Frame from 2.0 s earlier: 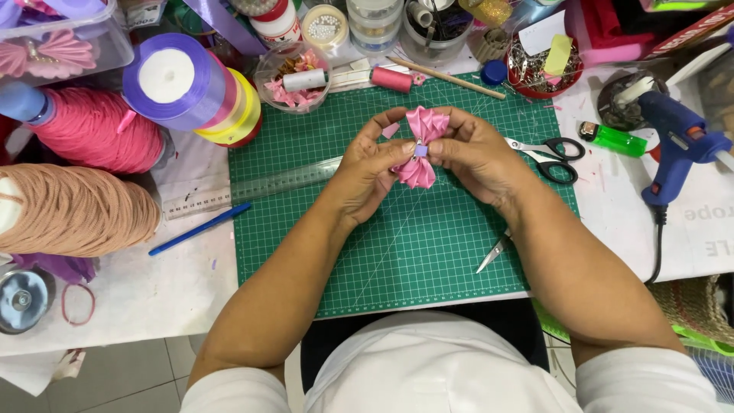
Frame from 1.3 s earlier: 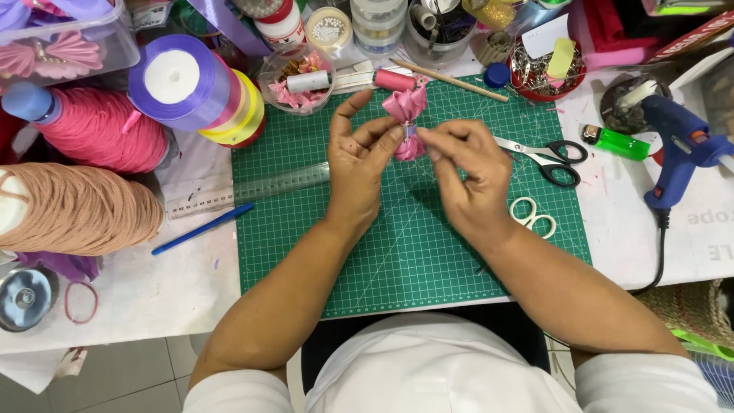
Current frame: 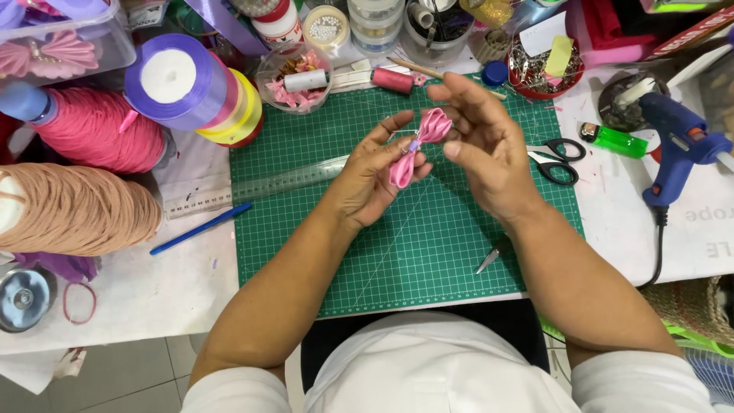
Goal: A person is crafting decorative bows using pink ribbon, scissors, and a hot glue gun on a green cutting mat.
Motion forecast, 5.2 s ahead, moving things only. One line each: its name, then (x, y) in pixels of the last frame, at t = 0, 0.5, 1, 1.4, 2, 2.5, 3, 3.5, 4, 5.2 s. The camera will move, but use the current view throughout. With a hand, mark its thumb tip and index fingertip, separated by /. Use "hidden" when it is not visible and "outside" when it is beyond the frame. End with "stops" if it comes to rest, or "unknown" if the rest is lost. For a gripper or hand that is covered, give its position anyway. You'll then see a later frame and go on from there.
pink ribbon bow with purple center: (416, 146) (435, 111) (411, 126) (413, 135) (415, 135) (414, 137) (416, 132) (411, 133) (416, 138) (404, 141)
left hand: (412, 143)/(413, 115) (397, 137)/(386, 102) (413, 138)/(375, 97) (423, 148)/(382, 96) (427, 147)/(378, 86) (423, 147)/(372, 87) (422, 144)/(368, 86) (417, 139)/(366, 84) (416, 144)/(377, 83) (403, 149)/(390, 95)
right hand: (445, 147)/(449, 79) (460, 114)/(464, 105) (426, 142)/(433, 131) (433, 137)/(434, 120) (421, 140)/(424, 133) (417, 142)/(421, 141) (416, 138)/(419, 136) (442, 123)/(436, 127) (426, 139)/(426, 137) (516, 111)/(523, 117)

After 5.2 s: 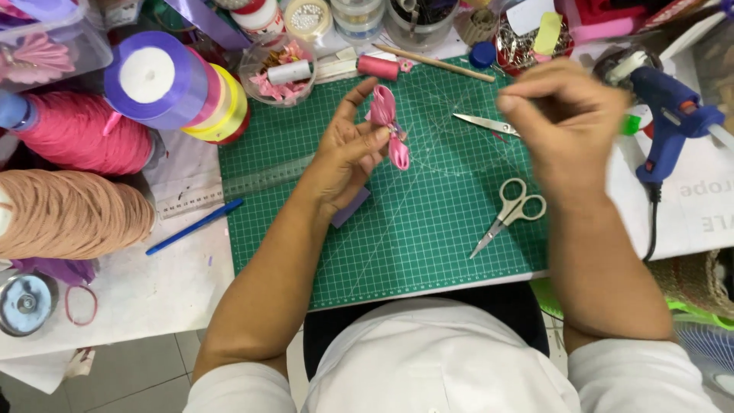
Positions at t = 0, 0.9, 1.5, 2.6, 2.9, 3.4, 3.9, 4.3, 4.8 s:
pink ribbon bow with purple center: (390, 127) (411, 206) (435, 258) hidden hidden hidden (459, 244) stops
small white-handled scissors: (510, 213) (529, 254) (476, 243) (443, 216) (442, 182) (403, 178) (538, 192) (547, 202) (547, 202)
short purple ribbon strip: (352, 206) (352, 206) (352, 206) (352, 206) (352, 206) (352, 202) (352, 189) (341, 179) (296, 161)
small pink ribbon square: (375, 115) (375, 115) (375, 115) (375, 115) (375, 115) (375, 115) (375, 115) (375, 117) (388, 191)
left hand: (389, 136)/(375, 81) (404, 189)/(349, 119) (421, 248)/(448, 298) (328, 166)/(366, 159) (308, 141)/(276, 111) (362, 213)/(342, 175) (354, 197)/(344, 192) (347, 169)/(344, 166) (298, 151)/(311, 156)
right hand: (501, 91)/(508, 97) (514, 278)/(514, 272) (444, 268)/(449, 273) (412, 210)/(412, 193) (417, 178)/(421, 177) (409, 184)/(412, 170) (549, 206)/(559, 185) (389, 139)/(371, 111) (394, 198)/(386, 195)

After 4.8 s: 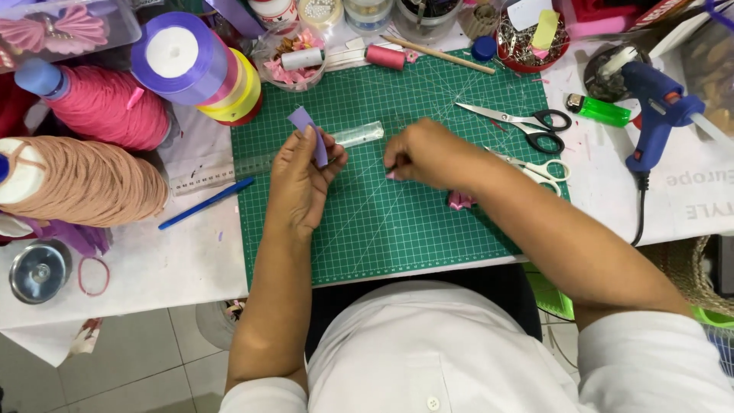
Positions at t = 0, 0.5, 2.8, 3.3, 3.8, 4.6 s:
short purple ribbon strip: (309, 135) (324, 136) hidden hidden hidden hidden
small pink ribbon square: (392, 174) (385, 161) hidden hidden hidden hidden
left hand: (310, 129)/(322, 135) (324, 130)/(336, 135) (297, 137)/(406, 99) (333, 124)/(358, 111) (364, 126)/(403, 117) (346, 144)/(339, 121)
right hand: (398, 179)/(390, 176) (388, 163)/(389, 164) (425, 196)/(419, 152) unknown

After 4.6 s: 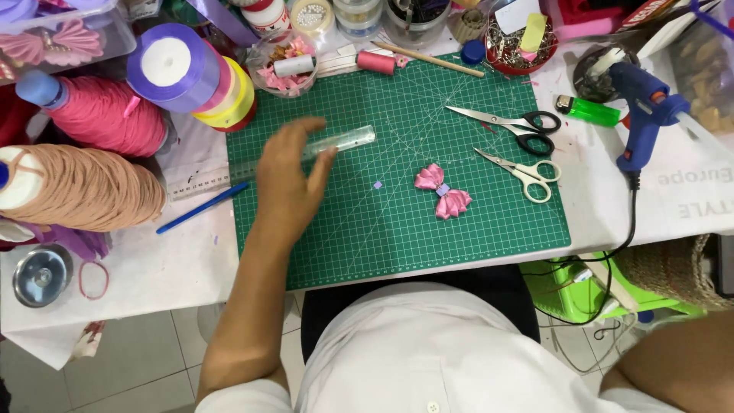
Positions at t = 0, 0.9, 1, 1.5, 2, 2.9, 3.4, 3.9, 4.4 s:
pink ribbon bow with purple center: (443, 190) (443, 190) (443, 190) (443, 190) (444, 198) (452, 186) (455, 175) (427, 168) (425, 144)
small white-handled scissors: (524, 174) (524, 174) (524, 174) (524, 174) (524, 174) (524, 174) (524, 174) (524, 184) (501, 252)
blue hot glue gun: (648, 108) (648, 108) (648, 108) (667, 105) (672, 106) (664, 104) stops
left hand: (331, 148)/(325, 125) (408, 203)/(404, 180) (415, 202)/(411, 179) (427, 226)/(424, 161) (426, 208)/(430, 177) (431, 197)/(433, 190) (442, 192)/(421, 160) (418, 198)/(411, 166) (416, 199)/(377, 151)
right hand: (665, 220)/(676, 246) (590, 187)/(615, 169) (591, 186)/(621, 155) (660, 146)/(658, 125) (663, 144)/(661, 125) (483, 214)/(492, 166) (452, 205)/(459, 185) (545, 200)/(546, 187) (491, 288)/(509, 261)

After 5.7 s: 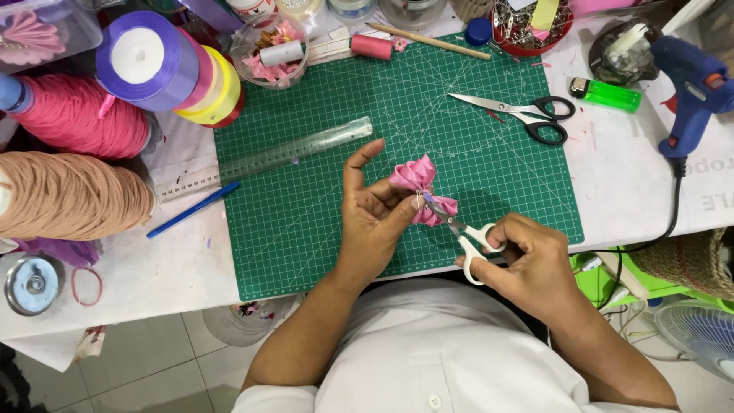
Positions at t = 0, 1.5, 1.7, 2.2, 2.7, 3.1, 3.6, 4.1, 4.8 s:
pink ribbon bow with purple center: (424, 194) (435, 194) (443, 197) (445, 213) (419, 181) (423, 185) (422, 184) stops
small white-handled scissors: (464, 235) (490, 197) (497, 186) (472, 186) (465, 245) (459, 238) (457, 234) stops
left hand: (423, 201)/(380, 146) (434, 203)/(400, 155) (442, 217)/(408, 159) (438, 220)/(430, 157) (414, 188)/(381, 147) (419, 192)/(384, 150) (417, 192)/(384, 154) stops
right hand: (476, 258)/(493, 254) (460, 218)/(462, 211) (458, 203)/(463, 202) (452, 210)/(470, 218) (457, 270)/(479, 266) (460, 260)/(478, 257) (462, 259)/(478, 255) (463, 255)/(477, 254) (462, 247)/(478, 253)

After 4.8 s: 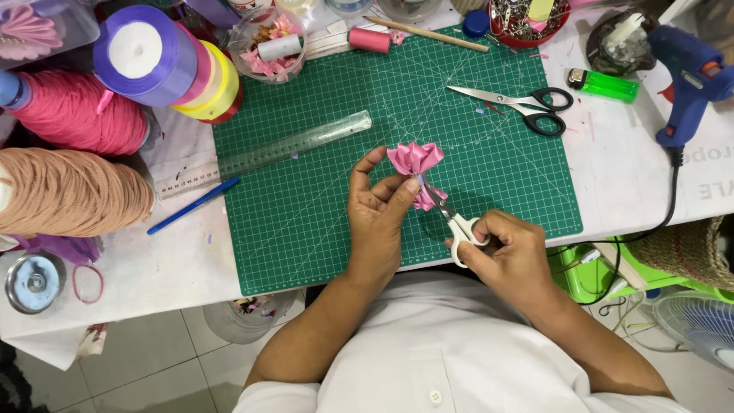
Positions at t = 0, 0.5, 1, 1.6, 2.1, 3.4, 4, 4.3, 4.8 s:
pink ribbon bow with purple center: (419, 177) (400, 149) (393, 63) (392, 89) (388, 88) (402, 96) (392, 86) (393, 73) (389, 91)
small white-handled scissors: (456, 225) (498, 168) (486, 131) stops
left hand: (417, 183)/(384, 151) (398, 160)/(365, 122) (394, 71)/(361, 39) (397, 96)/(352, 55) (395, 97)/(351, 56) (404, 107)/(350, 52) (399, 95)/(344, 49) (374, 84)/(353, 53) (386, 90)/(385, 76)
right hand: (463, 240)/(479, 245) (508, 184)/(516, 163) (430, 63)/(427, 50) (409, 92)/(404, 76) (398, 103)/(394, 81) (397, 110)/(402, 93) (390, 102)/(394, 74) (404, 94)/(412, 77) (422, 77)/(424, 48)

